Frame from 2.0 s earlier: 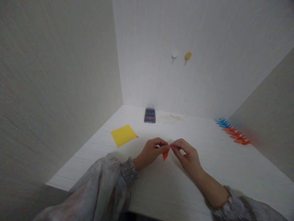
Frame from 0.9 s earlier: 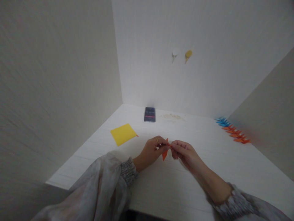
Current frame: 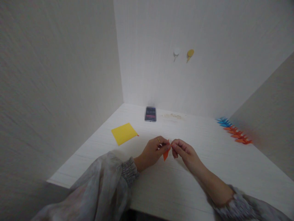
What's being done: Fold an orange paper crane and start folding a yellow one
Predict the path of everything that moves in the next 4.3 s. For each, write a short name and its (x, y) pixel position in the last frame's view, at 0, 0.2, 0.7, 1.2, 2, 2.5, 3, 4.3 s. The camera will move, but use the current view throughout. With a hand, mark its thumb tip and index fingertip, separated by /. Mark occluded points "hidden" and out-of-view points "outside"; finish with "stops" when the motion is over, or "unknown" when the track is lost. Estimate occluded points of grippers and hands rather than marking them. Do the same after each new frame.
orange paper crane: (167, 150) (166, 149) (166, 150) (166, 150) (167, 150) (170, 150) (169, 151) (167, 157)
left hand: (170, 146)/(170, 147) (170, 145)/(169, 147) (169, 145)/(169, 147) (170, 146)/(169, 147) (170, 146)/(170, 147) (171, 148)/(170, 146) (171, 149)/(169, 148) (169, 159)/(167, 149)
right hand: (173, 144)/(173, 149) (174, 143)/(174, 149) (173, 146)/(172, 147) (173, 146)/(173, 148) (173, 146)/(173, 148) (174, 144)/(175, 147) (173, 146)/(172, 148) (171, 151)/(172, 156)

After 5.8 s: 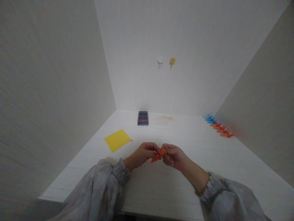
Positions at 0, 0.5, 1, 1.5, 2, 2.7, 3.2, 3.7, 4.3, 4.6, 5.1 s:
orange paper crane: (159, 155) (158, 151) (160, 147) (161, 147) (162, 147) (159, 142) (161, 144) (161, 145) (162, 144) (163, 144) (161, 148)
left hand: (159, 156)/(161, 154) (158, 152)/(159, 149) (160, 150)/(159, 148) (160, 151)/(158, 155) (160, 152)/(159, 155) (159, 148)/(158, 151) (162, 153)/(161, 153) (162, 156)/(160, 154) (162, 155)/(159, 154) (161, 156)/(159, 154) (154, 141)/(156, 141)
right hand: (165, 147)/(166, 152) (166, 142)/(165, 142) (166, 146)/(160, 144) (166, 146)/(162, 143) (166, 145)/(162, 143) (164, 146)/(165, 145) (164, 147)/(163, 148) (163, 148)/(163, 150) (165, 146)/(164, 148) (166, 144)/(166, 147) (165, 147)/(164, 150)

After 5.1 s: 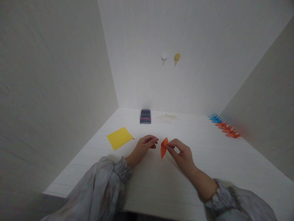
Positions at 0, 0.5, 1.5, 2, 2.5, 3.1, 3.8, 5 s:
orange paper crane: (164, 147) (160, 156) (162, 149) (167, 140) (202, 142) (240, 141) stops
left hand: (157, 139)/(158, 140) (159, 146)/(162, 145) (160, 147)/(160, 142) (156, 142)/(157, 142) (172, 147)/(173, 147) stops
right hand: (168, 146)/(167, 149) (163, 154)/(162, 156) (166, 148)/(165, 150) (170, 141)/(168, 141) (209, 143)/(207, 142) (248, 142)/(245, 141) (244, 140)/(244, 139) (251, 139)/(251, 139)

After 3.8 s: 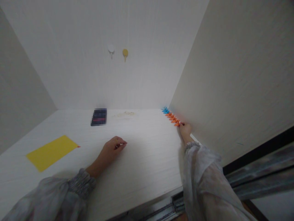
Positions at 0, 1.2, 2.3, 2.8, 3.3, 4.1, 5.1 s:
yellow paper sheet: (52, 152) (52, 152) (52, 152) (49, 149) (44, 148) (107, 134) (110, 137)
left hand: (125, 144)/(126, 145) (125, 144)/(126, 144) (77, 145)/(66, 135) (73, 146)/(66, 145) (66, 139)/(67, 137) (85, 126)/(104, 125) (101, 135)/(105, 131)
right hand: (180, 124)/(180, 124) (183, 123)/(183, 123) (107, 140)/(106, 141) (105, 143)/(104, 145) (105, 144)/(103, 145) (114, 134)/(114, 134) (117, 136)/(115, 136)

